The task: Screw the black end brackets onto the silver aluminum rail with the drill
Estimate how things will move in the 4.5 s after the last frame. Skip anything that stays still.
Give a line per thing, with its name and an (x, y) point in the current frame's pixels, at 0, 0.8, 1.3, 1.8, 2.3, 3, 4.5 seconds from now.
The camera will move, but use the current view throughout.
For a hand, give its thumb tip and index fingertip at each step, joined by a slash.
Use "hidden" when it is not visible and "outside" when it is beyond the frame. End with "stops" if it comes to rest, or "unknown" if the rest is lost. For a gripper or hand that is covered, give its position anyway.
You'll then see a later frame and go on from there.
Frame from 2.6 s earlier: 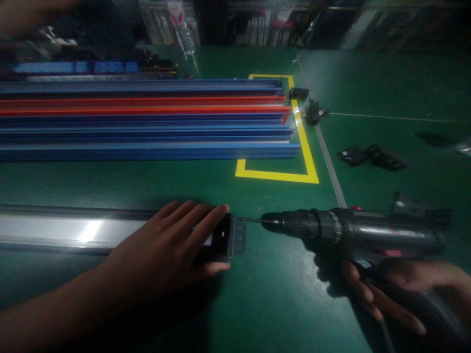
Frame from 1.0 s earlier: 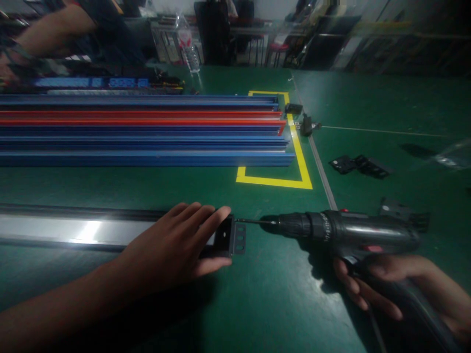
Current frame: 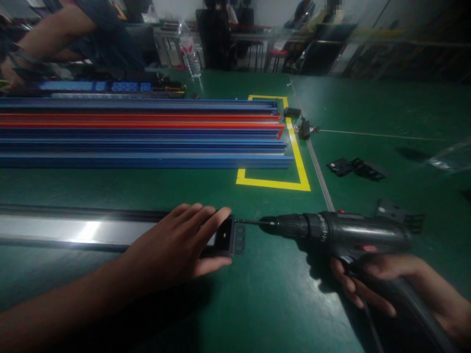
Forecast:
right hand: (371, 266)/(340, 269) (368, 268)/(340, 270) (372, 273)/(338, 270) (368, 270)/(341, 271) (376, 279)/(344, 276) (372, 281)/(345, 279) (370, 279)/(345, 278)

